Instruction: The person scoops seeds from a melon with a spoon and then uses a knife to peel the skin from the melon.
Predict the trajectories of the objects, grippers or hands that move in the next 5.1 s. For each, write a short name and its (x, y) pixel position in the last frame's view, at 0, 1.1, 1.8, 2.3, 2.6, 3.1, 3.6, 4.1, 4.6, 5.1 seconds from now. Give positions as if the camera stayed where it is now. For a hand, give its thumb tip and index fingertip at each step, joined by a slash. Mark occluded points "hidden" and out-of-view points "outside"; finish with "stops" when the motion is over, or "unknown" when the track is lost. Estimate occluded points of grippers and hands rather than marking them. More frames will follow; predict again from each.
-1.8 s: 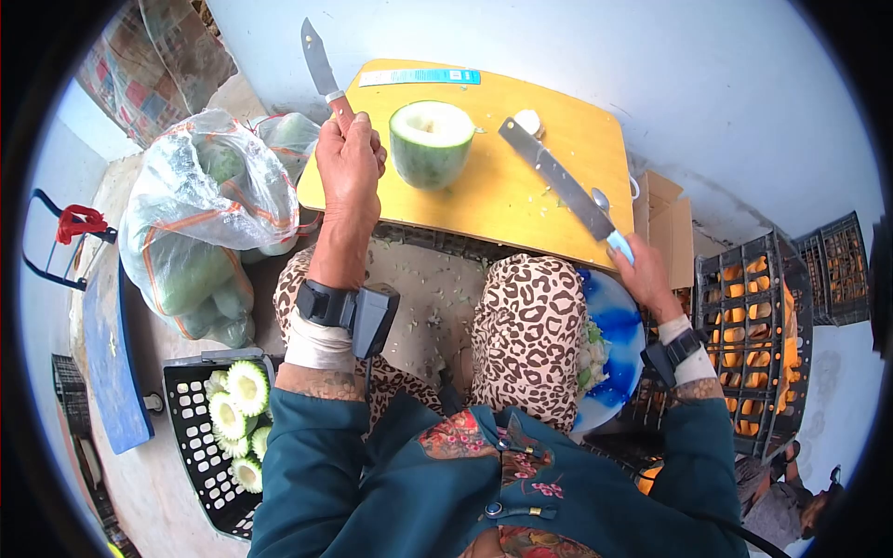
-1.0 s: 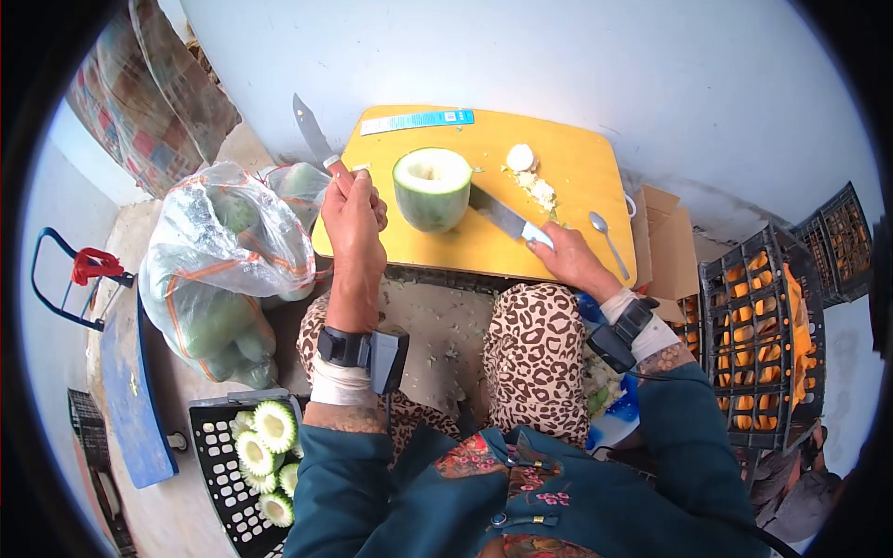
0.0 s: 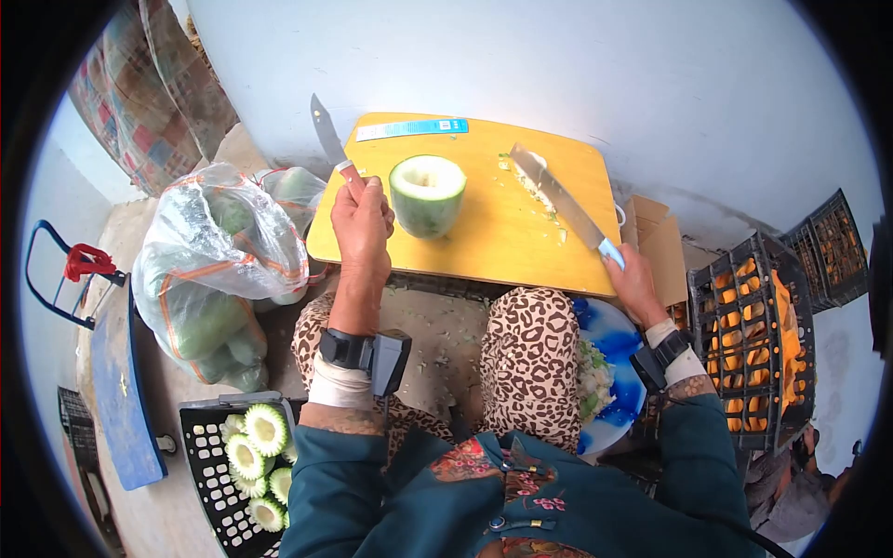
hollowed green melon half: (427, 195) (427, 195) (427, 195) (444, 196) (444, 191) (440, 168) (456, 167) (449, 170) stops
small pointed knife with brown handle: (333, 148) (500, 176) (507, 214) (481, 232) (485, 233) (486, 231) (497, 223) (508, 201) (495, 204) (504, 206)
long knife with light blue handle: (569, 209) (589, 199) stops
left hand: (376, 178)/(373, 191) (504, 239)/(500, 228) (384, 179)/(375, 176) (422, 177)/(416, 179) (448, 212)/(408, 192) (439, 184)/(416, 181) (464, 153)/(444, 157) (461, 157)/(435, 170) (456, 153)/(423, 160) (450, 150)/(433, 166)
right hand: (606, 258)/(616, 258) (494, 210)/(481, 221) (503, 240)/(499, 254) (477, 256)/(483, 260) (482, 263)/(484, 259) (482, 263)/(487, 255) (494, 251)/(499, 251) (496, 231)/(494, 227) (486, 234)/(484, 225) (495, 233)/(490, 226)

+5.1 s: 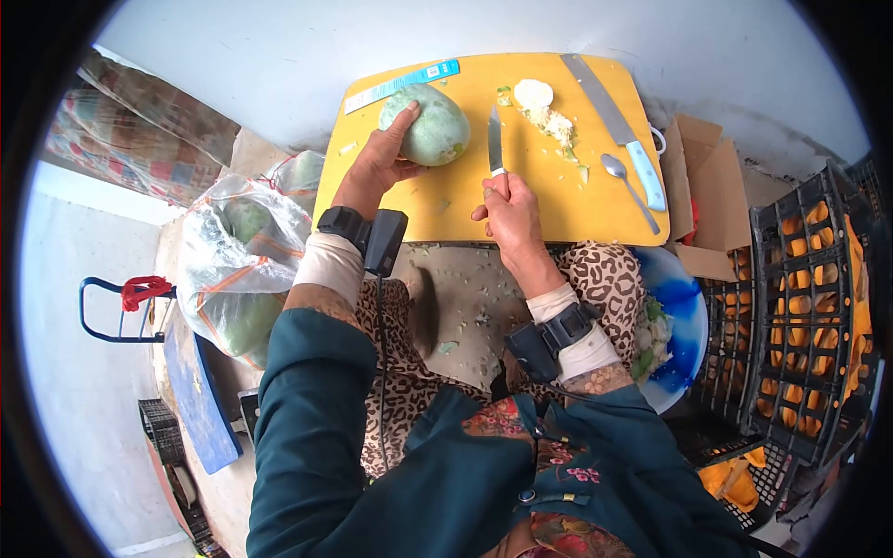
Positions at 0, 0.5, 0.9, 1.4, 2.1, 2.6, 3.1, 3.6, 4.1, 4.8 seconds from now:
hollowed green melon half: (426, 124) (447, 141) (465, 169) (446, 188) (445, 185) (445, 187) (450, 178) stops
small pointed knife with brown handle: (495, 153) (525, 133) (532, 141) (510, 148) (536, 199) (528, 241) (509, 257) (489, 250) stops
left hand: (417, 105)/(417, 123) (464, 160)/(408, 117) (489, 211)/(401, 150) (462, 223)/(410, 175) (419, 163)/(400, 158) (374, 182)/(361, 183) (477, 221)/(393, 162) (462, 222)/(396, 161) (464, 219)/(394, 164) (470, 217)/(398, 171)
right hand: (488, 188)/(485, 180) (506, 165)/(507, 157) (517, 171)/(511, 167) (504, 190)/(504, 173) (534, 241)/(531, 228) (535, 286)/(538, 258) (523, 310)/(527, 272) (515, 303)/(506, 265) (510, 309)/(498, 269) (509, 307)/(499, 269)

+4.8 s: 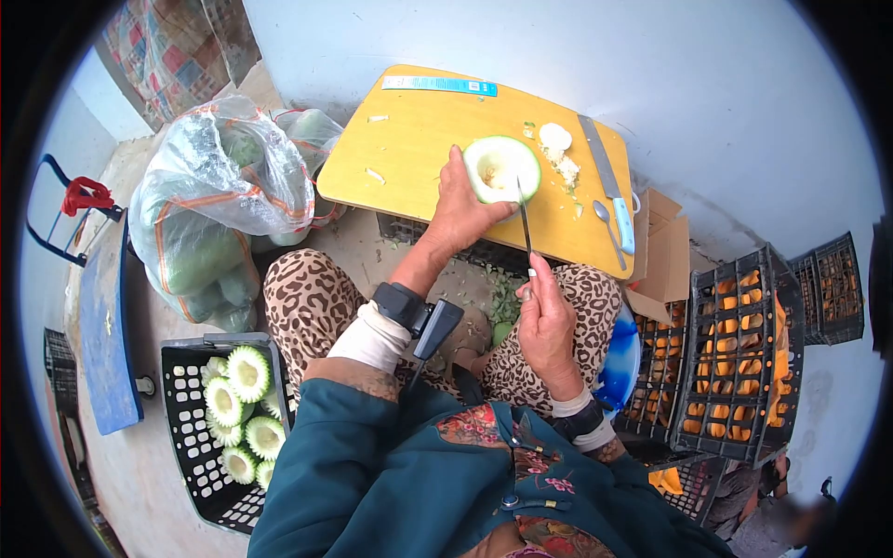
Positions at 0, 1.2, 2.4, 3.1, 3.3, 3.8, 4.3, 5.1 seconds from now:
small pointed knife with brown handle: (527, 237) (528, 209) (522, 288) (528, 226) (526, 227) (524, 229) (519, 211) (521, 258)
left hand: (512, 210)/(454, 151) (514, 207)/(470, 151) (503, 193)/(460, 151) (504, 204)/(463, 140) (505, 205)/(461, 140) unknown
right hand: (534, 290)/(538, 254) (545, 263)/(541, 225) (546, 333)/(540, 298) (539, 275)/(540, 237) (538, 277)/(540, 239) (535, 276)/(537, 240) (527, 264)/(530, 225) (530, 301)/(532, 268)

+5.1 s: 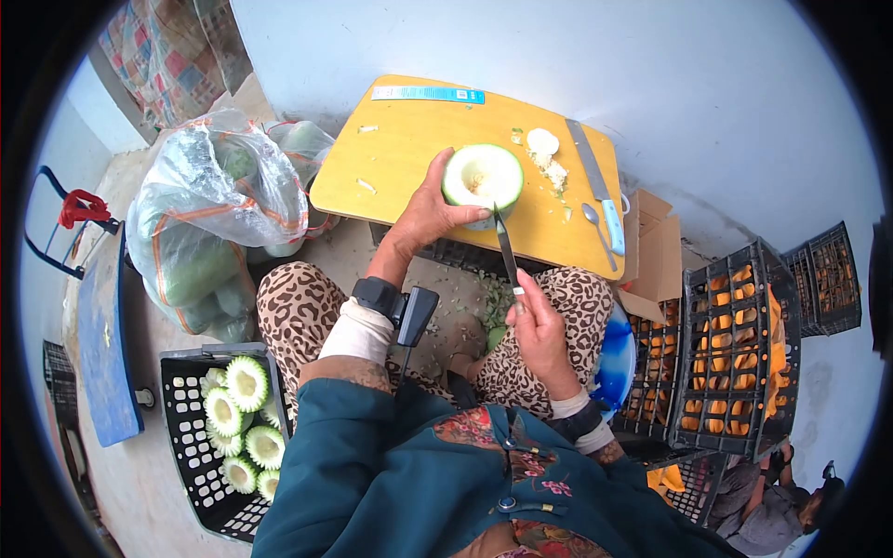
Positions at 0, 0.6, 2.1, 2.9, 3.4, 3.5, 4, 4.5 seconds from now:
small pointed knife with brown handle: (509, 262) (525, 245) (514, 259) (518, 260) (516, 231) (516, 223) (518, 262) (520, 243)
right hand: (520, 305)/(521, 272) (535, 290)/(537, 255) (519, 307)/(523, 272) (525, 306)/(526, 272) (523, 276)/(525, 246) (522, 269)/(522, 239) (526, 305)/(524, 278) (533, 291)/(534, 261)

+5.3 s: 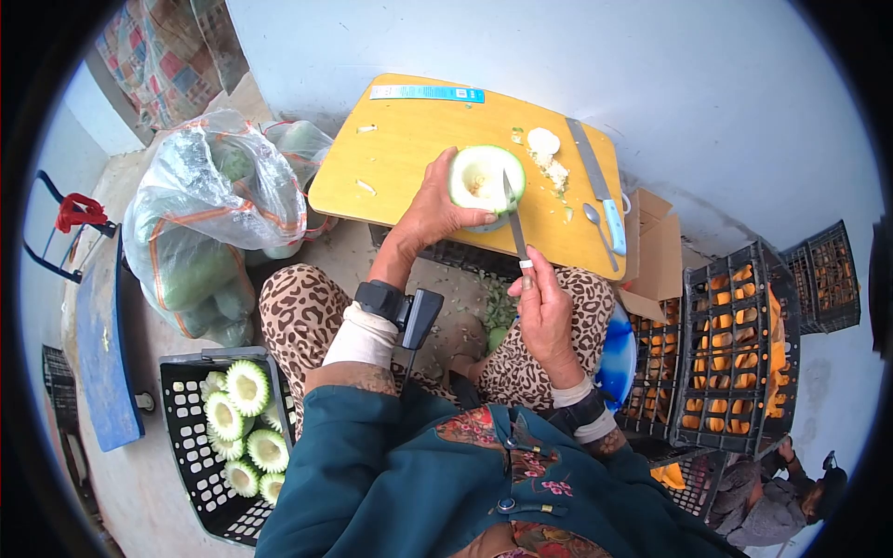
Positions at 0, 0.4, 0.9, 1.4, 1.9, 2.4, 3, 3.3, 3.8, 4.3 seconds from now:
small pointed knife with brown handle: (518, 233) (517, 230) (517, 227) (511, 203) (507, 241) (534, 274) (568, 234) (543, 238) (518, 247) (515, 250)
right hand: (528, 279)/(529, 248) (527, 273)/(529, 242) (529, 268)/(526, 237) (524, 245)/(522, 211) (521, 284)/(518, 250) (534, 308)/(543, 276) (530, 274)/(545, 244) (537, 285)/(548, 257) (522, 294)/(527, 263) (517, 298)/(522, 267)

